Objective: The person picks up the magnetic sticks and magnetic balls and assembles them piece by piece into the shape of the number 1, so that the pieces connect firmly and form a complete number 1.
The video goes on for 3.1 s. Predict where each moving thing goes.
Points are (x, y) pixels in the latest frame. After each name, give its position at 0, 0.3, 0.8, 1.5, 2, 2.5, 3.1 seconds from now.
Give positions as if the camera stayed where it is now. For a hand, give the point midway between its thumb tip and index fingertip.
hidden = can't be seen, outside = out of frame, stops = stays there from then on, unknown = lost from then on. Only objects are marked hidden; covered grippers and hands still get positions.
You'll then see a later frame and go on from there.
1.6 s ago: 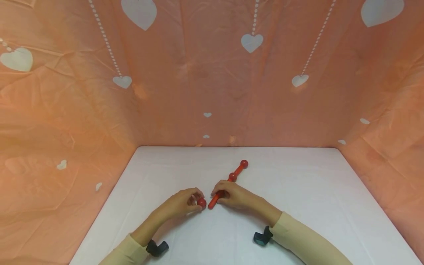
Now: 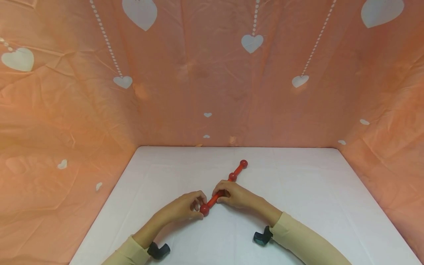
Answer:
red magnetic ball: (205, 209) (205, 209) (204, 209) (207, 211) (214, 214) (223, 215) (229, 213)
left hand: (202, 211) (202, 212) (201, 211) (203, 213) (211, 215) (219, 216) (225, 214)
right hand: (213, 200) (213, 199) (218, 192) (221, 193) (223, 193) (226, 194) (229, 191)

